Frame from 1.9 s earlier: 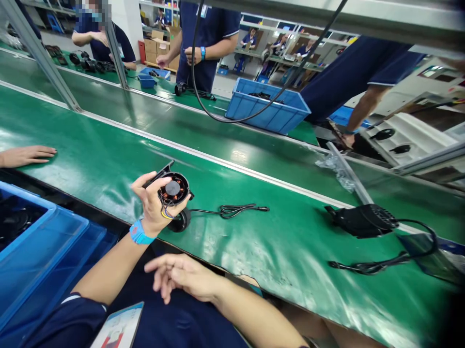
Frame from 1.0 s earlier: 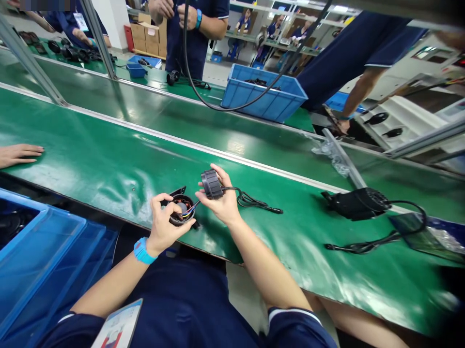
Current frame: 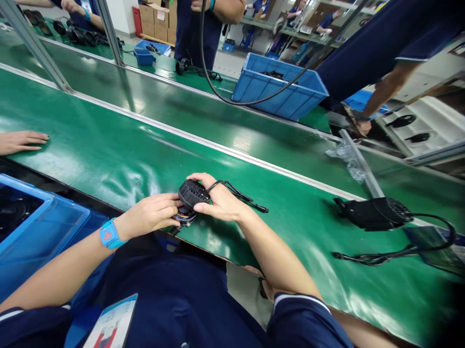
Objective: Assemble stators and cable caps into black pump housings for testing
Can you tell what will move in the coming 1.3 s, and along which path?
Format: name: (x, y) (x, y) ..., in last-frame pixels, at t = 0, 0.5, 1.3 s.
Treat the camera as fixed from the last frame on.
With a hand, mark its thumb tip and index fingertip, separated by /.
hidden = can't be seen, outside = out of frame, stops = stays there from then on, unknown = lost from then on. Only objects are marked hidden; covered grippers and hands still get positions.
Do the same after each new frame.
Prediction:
black ribbed cap with cable: (193, 194) (186, 203) (189, 207)
left hand: (178, 223)/(182, 216) (189, 218)/(188, 171) (196, 216)/(191, 195)
right hand: (190, 213)/(186, 180) (189, 226)/(174, 192) (182, 226)/(184, 185)

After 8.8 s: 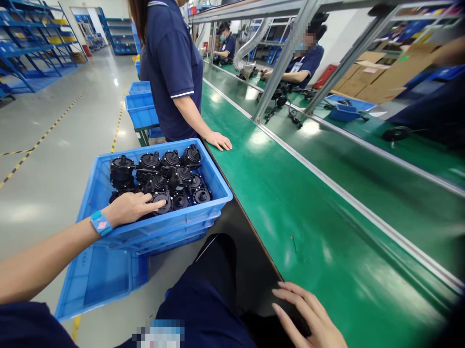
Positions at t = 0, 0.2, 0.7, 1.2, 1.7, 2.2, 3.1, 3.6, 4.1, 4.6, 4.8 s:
black pump housing with bracket: (135, 204) (135, 204) (127, 204) (263, 187) (294, 191) stops
black pump housing with bracket: (161, 202) (161, 202) (159, 196) (298, 200) (326, 200) stops
pair of black pump housings: hidden hidden hidden hidden hidden hidden (167, 160) (172, 171) (262, 133) (288, 163) (294, 163)
left hand: (154, 210)/(163, 202) (149, 209)/(148, 196) (133, 194)/(122, 197) (278, 181)/(259, 176) (226, 172)/(217, 169) (178, 171)/(171, 169) (180, 155)/(170, 153) (187, 168)/(179, 165) (278, 118)/(259, 118) (303, 145)/(289, 146) (311, 141)/(295, 143)
right hand: (272, 304)/(269, 288) (220, 262)/(219, 252) (161, 190)/(165, 187) (307, 188)/(306, 188) (315, 238)/(312, 224) (284, 253)/(278, 246) (280, 252)/(276, 247) (278, 253)/(276, 249) (273, 256)/(271, 248) (263, 256)/(262, 244) (259, 256)/(260, 241)

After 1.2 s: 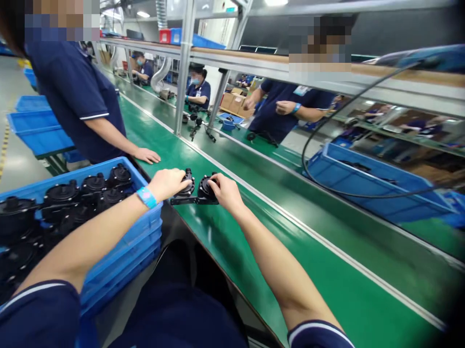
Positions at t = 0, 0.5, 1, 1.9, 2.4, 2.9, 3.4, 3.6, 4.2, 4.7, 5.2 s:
black pump housing with bracket: (184, 188) (205, 184) stops
black pump housing with bracket: (207, 190) (224, 185) stops
pair of black pump housings: hidden hidden hidden (89, 187) (99, 196) (174, 147) (202, 165) stops
left hand: (190, 181)/(180, 180) (155, 183)/(148, 182) (107, 195)/(98, 194) (105, 178)/(93, 178) (117, 189)/(109, 188) (180, 136)/(169, 136) (206, 151)/(200, 153) (208, 148)/(202, 151) (215, 233)/(210, 219) (238, 233)/(236, 225) (255, 232)/(259, 222)
right hand: (208, 180)/(209, 181) (220, 212)/(218, 204) (209, 232)/(205, 228) (206, 232)/(204, 229) (206, 234)/(204, 231) (204, 237)/(202, 232) (197, 241)/(196, 232) (194, 242)/(194, 231) (202, 235)/(196, 226) (209, 232)/(203, 223) (261, 221)/(261, 214)

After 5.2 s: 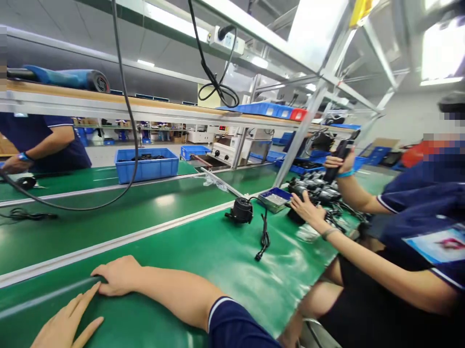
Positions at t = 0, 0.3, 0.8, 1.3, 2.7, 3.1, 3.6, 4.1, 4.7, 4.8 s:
pair of stators with caps and cables: outside outside outside outside (1, 211) outside (27, 231) (119, 232) (145, 218) (148, 218)
left hand: (98, 314)/(103, 286) (103, 319)/(106, 288) (109, 316)/(109, 282) (123, 303)/(119, 282) (125, 302)/(119, 281) (122, 308)/(117, 283) (112, 317)/(111, 288) (102, 231)/(101, 224) (120, 219)/(118, 219) (116, 222)/(118, 220)
right hand: (91, 293)/(93, 277) (101, 288)/(96, 276) (108, 271)/(101, 270) (71, 219)/(80, 208) (51, 209)/(58, 207) (37, 190)/(44, 185) (100, 208)/(113, 203) (179, 225)/(184, 225) (203, 223)/(204, 226) (206, 220)/(207, 224)

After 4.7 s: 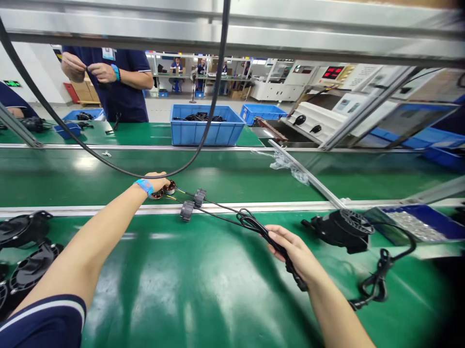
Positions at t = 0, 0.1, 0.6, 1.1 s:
pair of stators with caps and cables: (194, 204) (198, 206) (206, 274) (199, 287)
left hand: (167, 187)/(166, 185) (164, 190)/(166, 187) (144, 293)/(142, 285) (136, 334)/(132, 304)
right hand: (269, 231)/(264, 230) (274, 229)/(269, 229) (276, 237)/(277, 236) (260, 225)/(268, 218)

